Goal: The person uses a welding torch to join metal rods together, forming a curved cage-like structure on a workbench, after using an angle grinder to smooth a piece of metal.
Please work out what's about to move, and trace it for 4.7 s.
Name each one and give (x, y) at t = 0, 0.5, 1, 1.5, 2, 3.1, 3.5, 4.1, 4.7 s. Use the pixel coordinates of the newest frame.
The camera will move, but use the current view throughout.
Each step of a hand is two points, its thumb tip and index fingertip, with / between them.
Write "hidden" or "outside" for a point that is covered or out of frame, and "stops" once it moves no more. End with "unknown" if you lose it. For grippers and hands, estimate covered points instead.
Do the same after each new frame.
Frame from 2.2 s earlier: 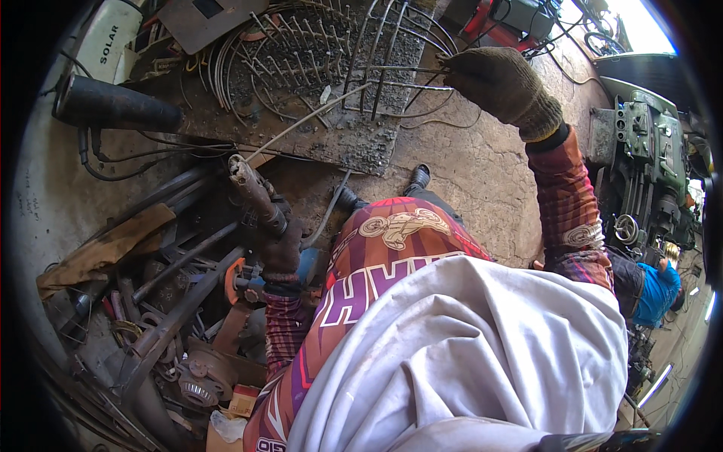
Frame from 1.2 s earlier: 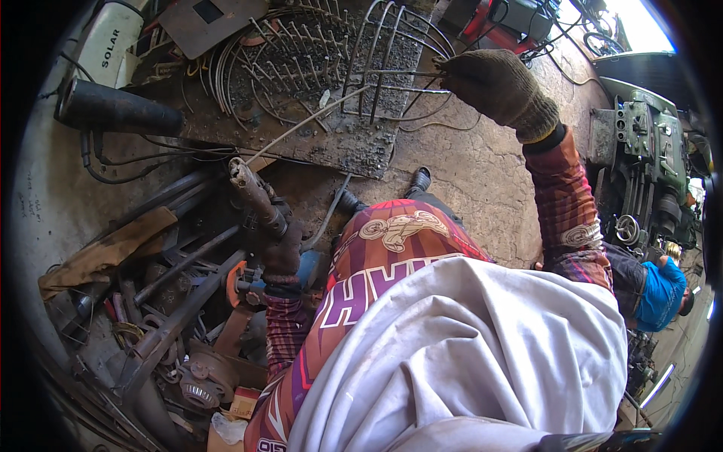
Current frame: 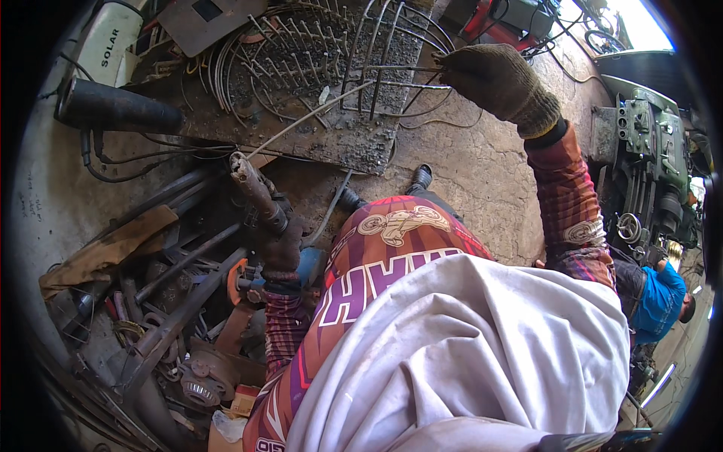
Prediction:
welding electrode holder with rod: (255, 190) (256, 189) (260, 187) (260, 186) (263, 199) (241, 206) (258, 196) (263, 188) (262, 190)

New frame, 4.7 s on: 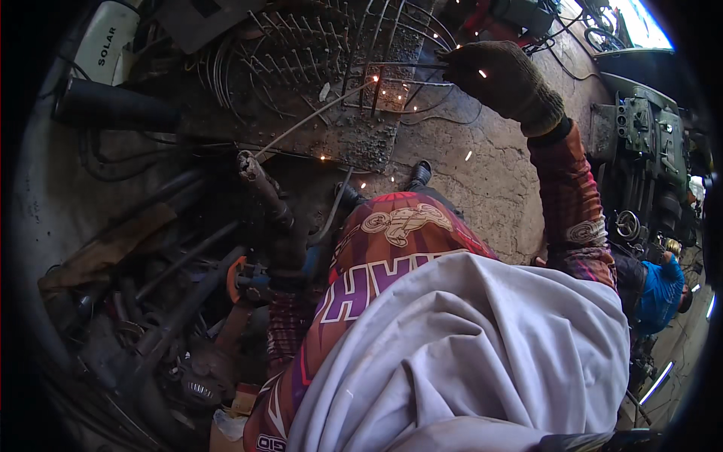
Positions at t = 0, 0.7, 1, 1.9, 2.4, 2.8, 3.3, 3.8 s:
welding electrode holder with rod: (262, 186) (255, 193) (258, 191) (261, 188) (274, 207) (289, 214) (248, 202) (256, 190)
left hand: (304, 219)/(298, 213) (299, 221)/(291, 212) (302, 219)/(293, 210) (305, 220)/(291, 204) (300, 218)/(293, 216) (306, 220)/(288, 210) (294, 226)/(283, 213) (302, 221)/(291, 208)

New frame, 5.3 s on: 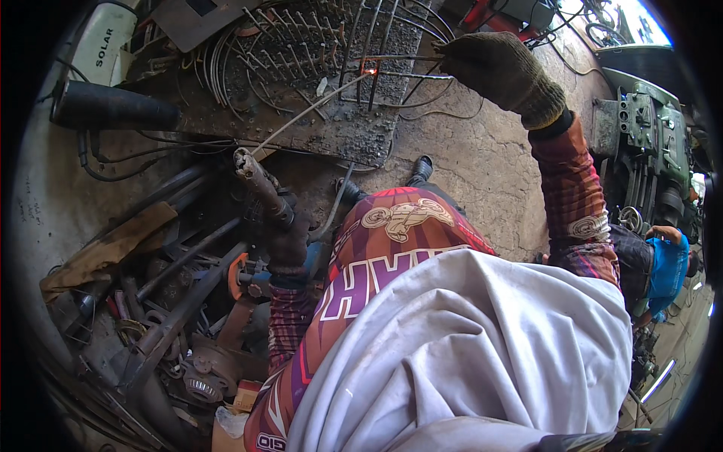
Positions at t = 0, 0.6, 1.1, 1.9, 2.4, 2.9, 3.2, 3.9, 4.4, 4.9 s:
welding electrode holder with rod: (260, 184) (260, 181) (259, 180) (258, 204) (275, 199) (266, 208) (251, 206) (261, 195) (260, 207) (233, 195)
left hand: (306, 216)/(292, 199) (307, 216)/(295, 199) (301, 220)/(291, 205) (284, 234)/(274, 218) (283, 230)/(276, 221) (290, 232)/(284, 217) (271, 236)/(259, 220) (268, 240)/(258, 226) (269, 240)/(261, 230) (275, 232)/(266, 217)

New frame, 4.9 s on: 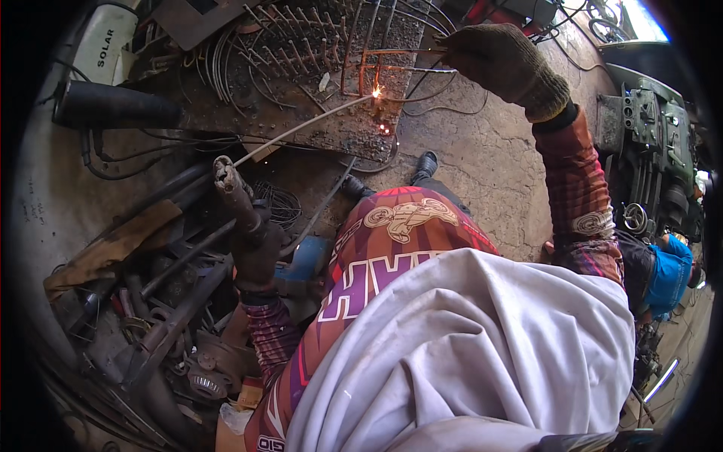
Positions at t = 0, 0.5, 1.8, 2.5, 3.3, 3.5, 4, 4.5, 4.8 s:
welding electrode holder with rod: (235, 193) (242, 179) (248, 171) (245, 171) (253, 165) (254, 168) (251, 169) (252, 166) (254, 164)
left hand: (277, 230)/(268, 215) (286, 212)/(278, 200) (290, 209)/(285, 196) (292, 210)/(287, 200) (294, 206)/(287, 191) (289, 203)/(282, 192) (295, 207)/(290, 200) stops
right hand: (451, 60)/(444, 47) (449, 63)/(443, 48) (451, 65)/(443, 44) (449, 63)/(443, 49) (453, 60)/(441, 47) (491, 35)/(479, 27) (455, 65)/(441, 49) (453, 60)/(445, 45) (459, 58)/(457, 35)

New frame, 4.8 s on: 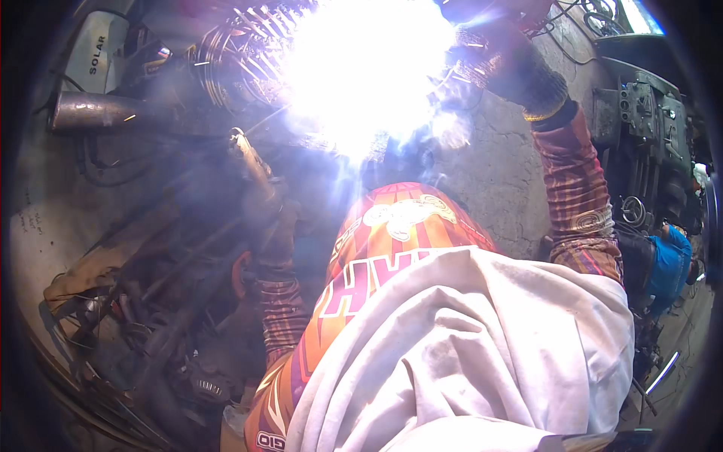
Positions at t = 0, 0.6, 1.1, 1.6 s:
left hand: (292, 207)/(286, 199) (295, 209)/(288, 200) (291, 208)/(283, 196) (295, 203)/(280, 184)
right hand: (458, 55)/(457, 32) (454, 63)/(438, 47) (448, 60)/(442, 42) (459, 61)/(454, 40)

